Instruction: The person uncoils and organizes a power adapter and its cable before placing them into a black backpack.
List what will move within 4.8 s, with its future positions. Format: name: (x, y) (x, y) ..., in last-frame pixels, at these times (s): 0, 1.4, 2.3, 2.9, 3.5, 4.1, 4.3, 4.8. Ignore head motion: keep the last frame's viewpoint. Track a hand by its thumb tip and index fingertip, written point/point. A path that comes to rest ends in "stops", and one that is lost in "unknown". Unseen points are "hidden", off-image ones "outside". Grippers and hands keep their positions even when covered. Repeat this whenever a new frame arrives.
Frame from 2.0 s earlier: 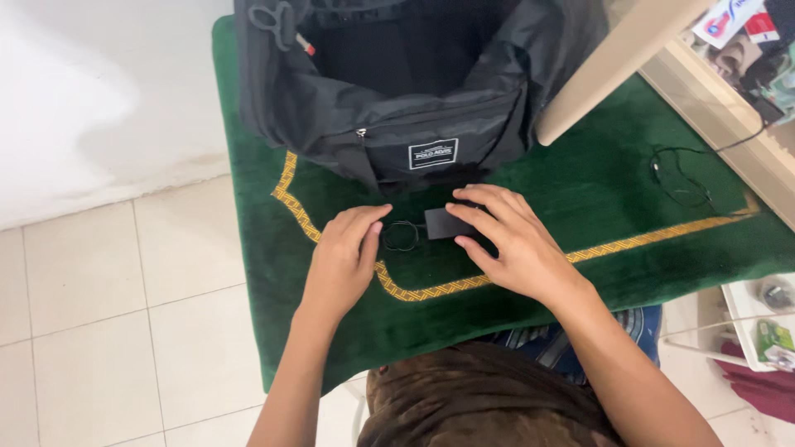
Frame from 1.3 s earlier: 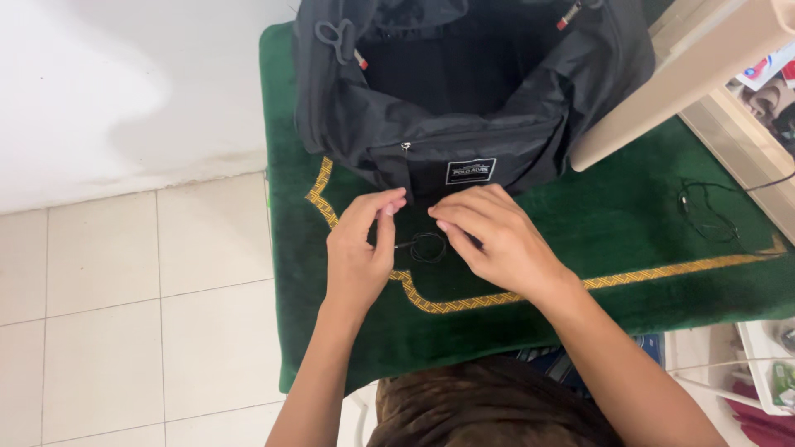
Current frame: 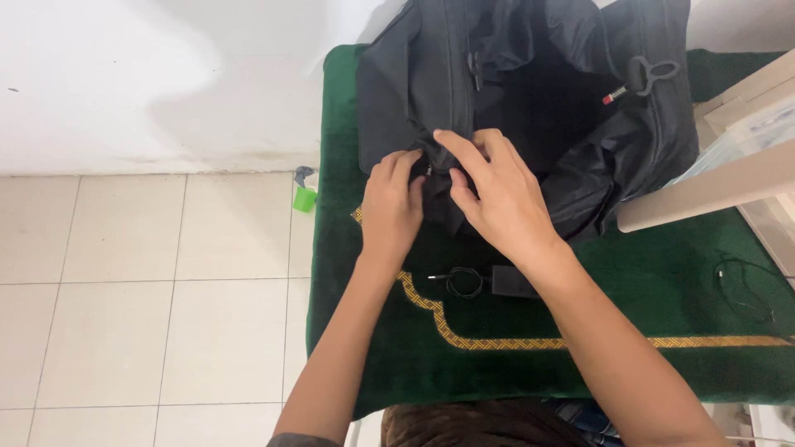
black duffel bag: (522, 112) (544, 105) (554, 111) (544, 99) (541, 102) (525, 118) (526, 121) (517, 115)
left hand: (418, 179)/(417, 151) (422, 155)/(415, 136) (405, 160)/(396, 146) (392, 161)/(384, 155) (404, 118)/(389, 121) (406, 66)/(395, 51) (383, 67)/(383, 53) (336, 65)/(332, 55)
right hand: (454, 173)/(442, 133) (448, 134)/(460, 129) (418, 178)/(423, 172) (447, 114)/(456, 108) (458, 32)/(466, 26) outside outside (459, 99)/(446, 66)

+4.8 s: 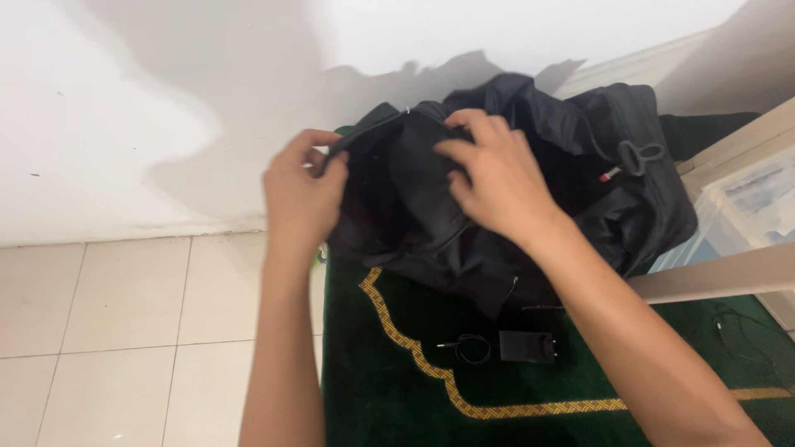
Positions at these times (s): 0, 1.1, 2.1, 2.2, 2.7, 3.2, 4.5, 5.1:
black duffel bag: (509, 192) (522, 206) (522, 206) (522, 206) (522, 196) (511, 182) (530, 218) (530, 218)
large black adapter with coiled cable: (523, 346) (523, 346) (520, 309) (523, 286) (470, 175) (409, 149) (389, 125) (389, 125)
left hand: (342, 153)/(339, 144) (438, 316)/(443, 307) (428, 306)/(433, 294) (408, 289)/(415, 279) (387, 225)/(370, 207) (372, 225)/(358, 205) (528, 334)/(535, 331) outside
right hand: (455, 179)/(442, 150) (527, 338)/(520, 323) (528, 356)/(569, 293) (527, 335)/(560, 284) (491, 224)/(509, 156) (417, 179)/(407, 136) (553, 349)/(554, 334) outside

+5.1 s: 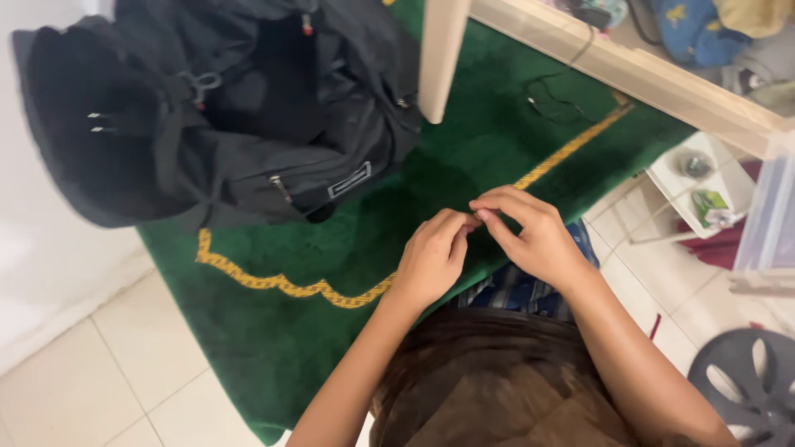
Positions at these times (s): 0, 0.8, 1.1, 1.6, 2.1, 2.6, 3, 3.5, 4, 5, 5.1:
small black adapter with long thin cable: (594, 17) (594, 17) (594, 17) outside outside (494, 92) (468, 145) (429, 164) (409, 159) (396, 165) (392, 164)
left hand: (466, 228)/(473, 221) (491, 125)/(500, 115) (484, 113)/(491, 106) (481, 108)/(490, 105) (463, 104)/(472, 105) (452, 136)/(469, 145) (442, 168)/(460, 176) (426, 186)/(449, 182) (418, 188)/(436, 191) (400, 188)/(420, 185) (395, 191)/(411, 187)
right hand: (484, 215)/(478, 203) (530, 124)/(528, 114) (546, 76)/(543, 59) (528, 23)/(527, 7) (521, 87)/(514, 75) (468, 170)/(463, 158) (467, 216)/(467, 207) (467, 239)/(458, 228) (473, 234)/(468, 227) (422, 264)/(414, 220) (418, 273)/(415, 230)

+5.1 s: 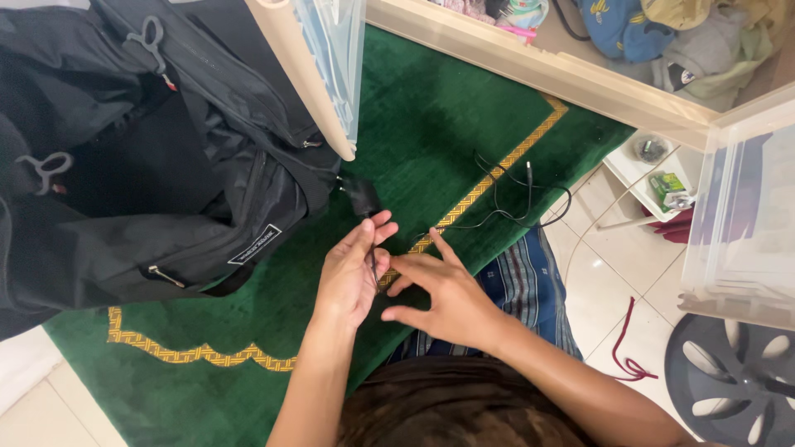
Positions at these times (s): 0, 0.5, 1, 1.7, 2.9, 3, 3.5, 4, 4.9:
small black adapter with long thin cable: (361, 197) (358, 205) (354, 207) (387, 235) (375, 228) (368, 227) (388, 225) (367, 227) (320, 231)
left hand: (366, 222)/(386, 217) (367, 233)/(395, 224) (371, 234)/(403, 232) (391, 251)/(426, 261) (369, 244)/(400, 243) (370, 251)/(400, 238) (401, 252)/(425, 250) (386, 241)/(406, 225) (333, 245)/(351, 246)
right hand: (389, 318)/(387, 270) (395, 289)/(403, 273) (400, 292)/(405, 287) (417, 233)/(439, 235) (428, 249)/(450, 249) (429, 242)/(441, 243) (424, 234)/(419, 235) (406, 272)/(404, 252) (464, 247)/(461, 243)

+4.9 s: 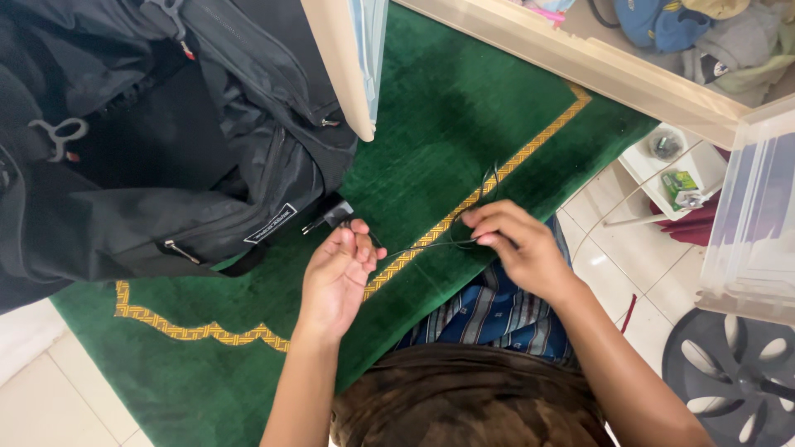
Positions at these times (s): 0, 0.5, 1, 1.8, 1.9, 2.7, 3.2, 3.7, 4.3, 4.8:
small black adapter with long thin cable: (335, 214) (353, 219) (360, 219) (375, 224) (370, 224) (368, 213) (349, 215) (389, 228) (375, 219) (362, 211)
left hand: (346, 229)/(364, 230) (362, 235)/(379, 241) (384, 240)/(408, 243) (403, 253)/(417, 266) (394, 243)/(407, 256) (388, 247)/(406, 217) (371, 231)/(388, 221) (402, 254)/(419, 259) (398, 236)/(417, 219) (370, 228)/(393, 221)
right hand: (479, 237)/(476, 234) (494, 207)/(499, 197) (505, 233)/(479, 216) (425, 250)/(399, 226) (422, 260)/(409, 235) (442, 259)/(446, 251) (443, 265)/(447, 260) (431, 227)/(440, 223) (427, 249)/(413, 233) (423, 273)/(419, 260)

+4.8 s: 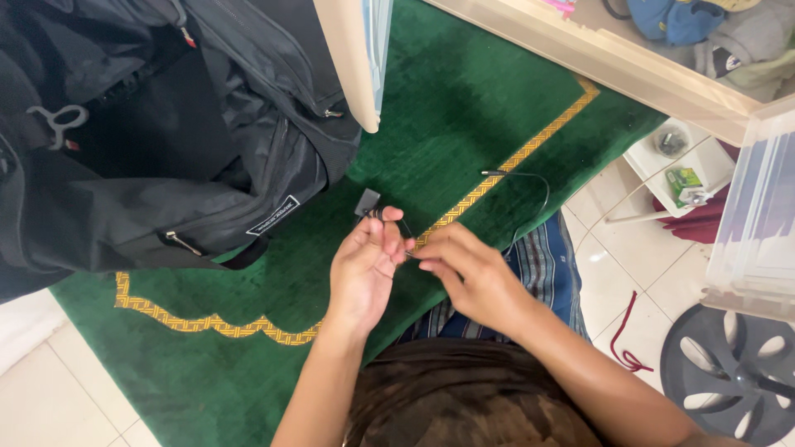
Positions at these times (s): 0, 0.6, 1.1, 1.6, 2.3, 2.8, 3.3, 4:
small black adapter with long thin cable: (368, 204) (361, 208) (376, 216) (377, 215) (384, 209) (387, 210) (387, 209) (394, 222)
left hand: (375, 221)/(398, 215) (357, 227)/(376, 231) (379, 237)/(396, 246) (387, 238)/(403, 247) (390, 230)/(413, 231) (396, 229)/(418, 229) (397, 233)/(413, 233) (404, 244)/(412, 255)
right hand: (428, 267)/(424, 254) (463, 251)/(461, 246) (499, 192)/(494, 183) (418, 254)/(416, 246) (428, 250)/(426, 224) (428, 248)/(427, 218) (415, 272)/(399, 255) (464, 154)/(450, 159)

